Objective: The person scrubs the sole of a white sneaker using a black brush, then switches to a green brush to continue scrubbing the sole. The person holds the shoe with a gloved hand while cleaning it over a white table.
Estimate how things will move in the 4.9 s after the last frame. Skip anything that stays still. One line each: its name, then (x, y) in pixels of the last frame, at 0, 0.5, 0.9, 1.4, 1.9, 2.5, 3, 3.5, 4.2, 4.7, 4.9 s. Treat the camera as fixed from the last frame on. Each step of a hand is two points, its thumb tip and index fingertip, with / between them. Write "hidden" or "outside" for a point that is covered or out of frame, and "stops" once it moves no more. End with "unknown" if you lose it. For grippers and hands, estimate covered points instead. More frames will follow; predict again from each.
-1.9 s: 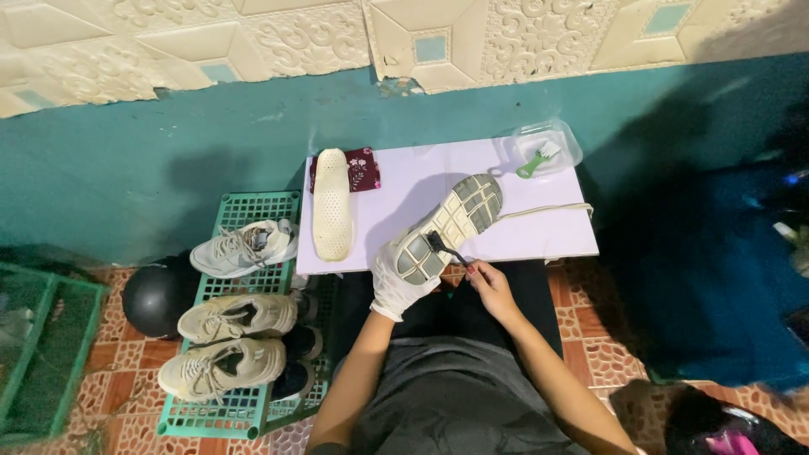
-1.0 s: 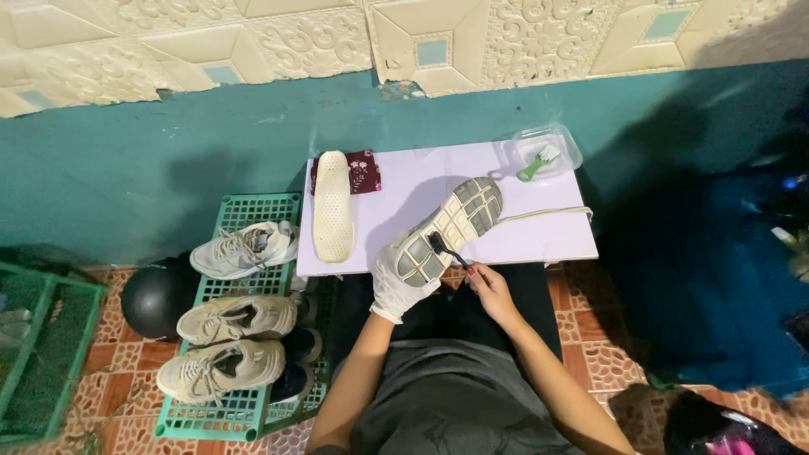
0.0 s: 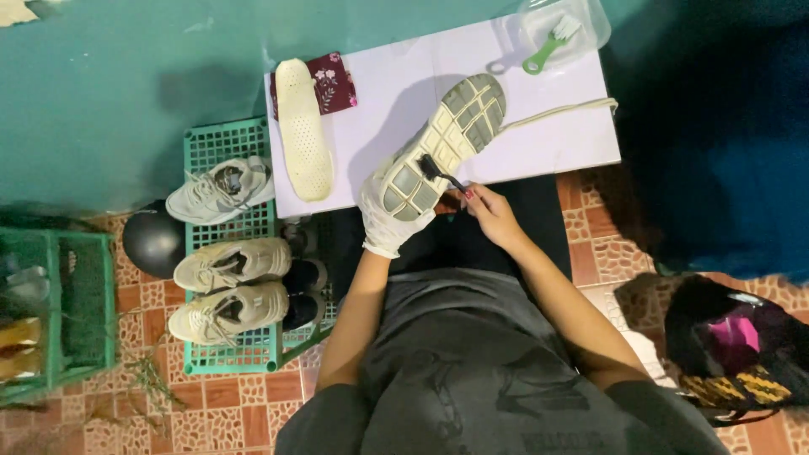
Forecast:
black brush: (449, 179) (456, 171) (443, 187) (459, 170) (450, 177) (461, 167) (440, 193) (464, 166) (449, 181) (463, 166) (448, 183)

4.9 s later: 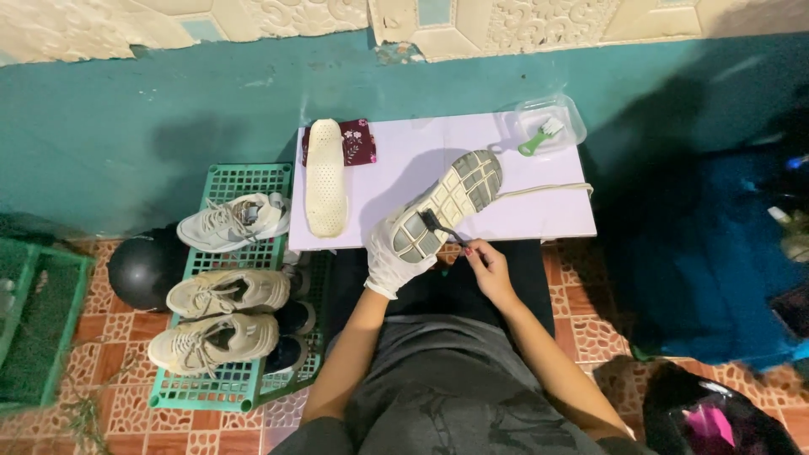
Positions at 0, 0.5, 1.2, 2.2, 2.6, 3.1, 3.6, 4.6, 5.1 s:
black brush: (447, 231) (451, 233) (434, 249) (447, 230) (448, 229) (461, 221) (459, 223) stops
right hand: (466, 249)/(461, 252) (470, 247)/(463, 258) (454, 260)/(460, 276) (460, 248)/(465, 268) (462, 248)/(466, 269) (477, 239)/(470, 262) (477, 241)/(473, 263) (470, 242)/(466, 265) (471, 243)/(465, 265)

